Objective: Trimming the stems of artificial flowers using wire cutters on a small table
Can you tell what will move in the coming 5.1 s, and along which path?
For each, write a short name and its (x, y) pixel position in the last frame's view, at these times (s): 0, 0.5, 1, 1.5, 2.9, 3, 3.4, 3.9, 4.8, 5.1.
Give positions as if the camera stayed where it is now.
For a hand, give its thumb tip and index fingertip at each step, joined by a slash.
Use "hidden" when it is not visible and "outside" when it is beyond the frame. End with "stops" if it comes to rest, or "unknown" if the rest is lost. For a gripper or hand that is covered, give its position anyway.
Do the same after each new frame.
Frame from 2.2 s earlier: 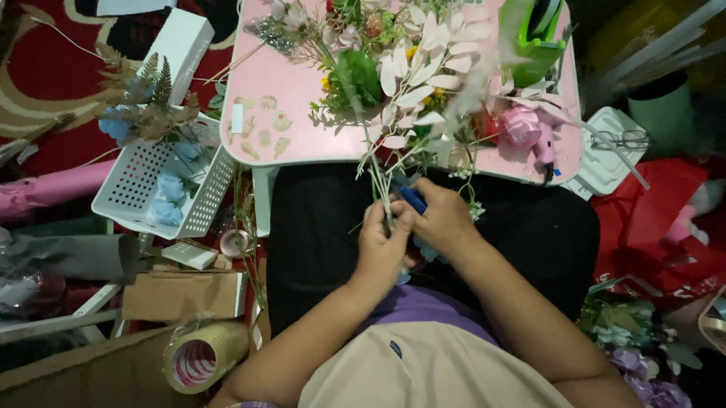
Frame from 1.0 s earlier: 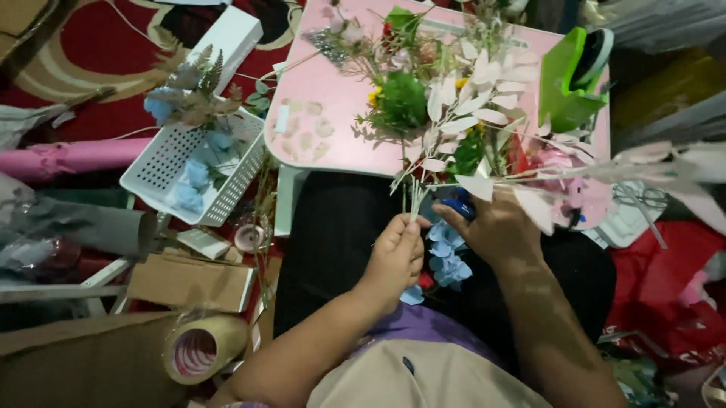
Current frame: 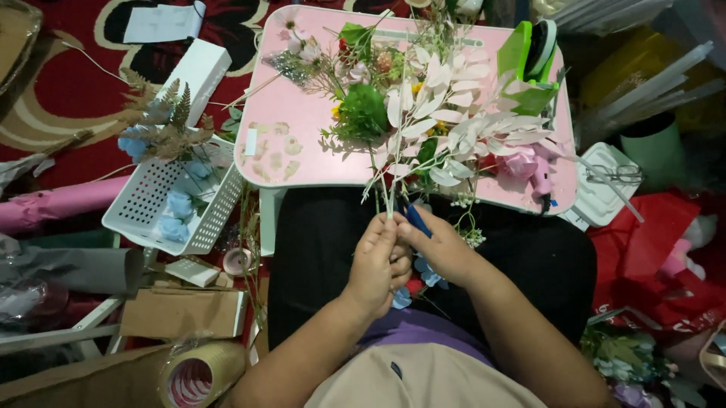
blue-handled wire cutters: (415, 218) (419, 214) (412, 212) (415, 237) (414, 289) stops
bunch of pale pink leaves: (437, 116) (435, 117) (441, 115) (449, 115) (449, 115) (452, 115) (450, 114) (441, 99) (451, 96) (374, 101)
pale stem end piece: (389, 211) (391, 212) (386, 208) (193, 216) hidden hidden hidden hidden hidden hidden
left hand: (390, 219)/(405, 227) (392, 221)/(405, 225) (384, 221)/(400, 229) (210, 226)/(212, 217) (385, 171)/(379, 161) (390, 161)/(380, 153) (392, 176)/(382, 171) (351, 160)/(360, 162) (405, 203)/(410, 183) (399, 208)/(390, 198)
right hand: (402, 224)/(396, 225) (410, 213)/(409, 239) (436, 192)/(404, 232) (431, 210)/(387, 237) (427, 290)/(422, 274) (429, 261)/(423, 249) (426, 173)/(410, 177) (416, 188)/(412, 198) (423, 209)/(430, 233) (403, 215)/(403, 207)

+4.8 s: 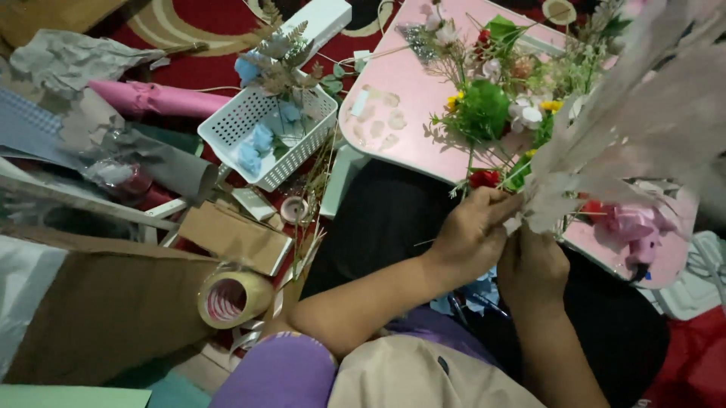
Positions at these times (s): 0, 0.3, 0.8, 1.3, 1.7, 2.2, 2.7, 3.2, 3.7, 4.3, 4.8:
blue-handled wire cutters: (470, 304) (470, 304) (470, 304) (470, 304) (470, 304) (470, 304) (470, 304) (470, 304) (470, 304) (455, 290) (462, 314)
bunch of pale pink leaves: (618, 125) (539, 102) (190, 73) (223, 59) (246, 64) (251, 107) stops
single pale pink leaf sprig: (601, 111) (601, 111) (601, 111) (601, 111) (601, 111) (601, 111) (598, 111) (646, 40) (252, 18) hidden hidden
bunch of light blue flowers: (476, 290) (476, 290) (476, 290) (476, 290) (476, 290) (476, 290) (476, 290) (476, 290) (476, 290) (476, 290) (484, 258)
left hand: (507, 216)/(523, 198) (508, 218)/(501, 206) (311, 79)/(326, 93) (268, 128)/(271, 134) (283, 130)/(283, 136) (327, 106)/(320, 110) (514, 183)/(510, 167) (518, 134)/(520, 133) (255, 99)/(254, 96) (397, 146)/(404, 147) (491, 274)/(506, 264)
right hand: (518, 228)/(516, 255) (501, 227)/(504, 220) (507, 243)/(524, 214) (508, 242)/(514, 215) (510, 241)/(513, 219) (526, 239)/(526, 223) (572, 258)/(564, 246) (568, 256)/(563, 243) (574, 251)/(572, 241) (460, 305)/(466, 306) (473, 301)/(470, 296)

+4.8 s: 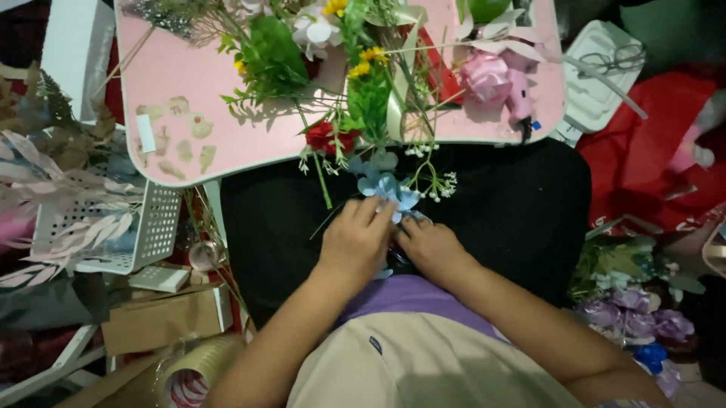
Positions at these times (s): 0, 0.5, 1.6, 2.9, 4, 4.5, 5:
blue-handled wire cutters: (399, 258) hidden (466, 67) (482, 65) stops
bunch of light blue flowers: (389, 195) (395, 212) (347, 175) (368, 191) (393, 163) (346, 173) (363, 161)
left hand: (387, 222)/(394, 205) (364, 205)/(375, 208) (305, 210)/(310, 203) (301, 250)/(294, 229) (297, 224)/(353, 188) (266, 192)/(251, 178) (301, 252)/(305, 225)
right hand: (405, 238)/(401, 235) (422, 267)/(423, 255) (472, 75)/(488, 56) (472, 151)/(471, 147) (513, 167)/(495, 173) (507, 167)/(496, 150) (465, 176)/(475, 143)

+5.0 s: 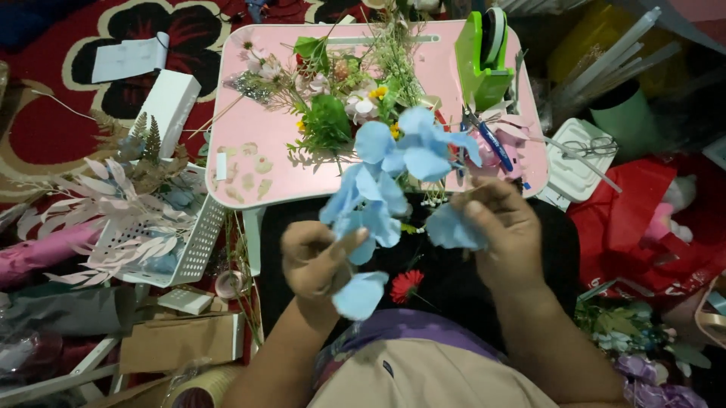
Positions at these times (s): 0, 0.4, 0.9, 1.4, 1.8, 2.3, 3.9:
bunch of light blue flowers: (395, 187) (401, 181) (410, 174) (407, 201) (404, 217) (347, 196) (156, 209)
left hand: (349, 240)/(354, 221) (370, 238)/(370, 222) (397, 248)/(376, 206) (393, 234)/(413, 226) (406, 246)/(399, 241) (351, 226)/(336, 219) (495, 369)/(507, 313)
right hand: (468, 206)/(475, 183) (440, 220)/(451, 194) (431, 226)/(439, 206) (424, 224)/(422, 204) (431, 219)/(444, 182) (409, 232)/(429, 188) (524, 184)/(543, 166)

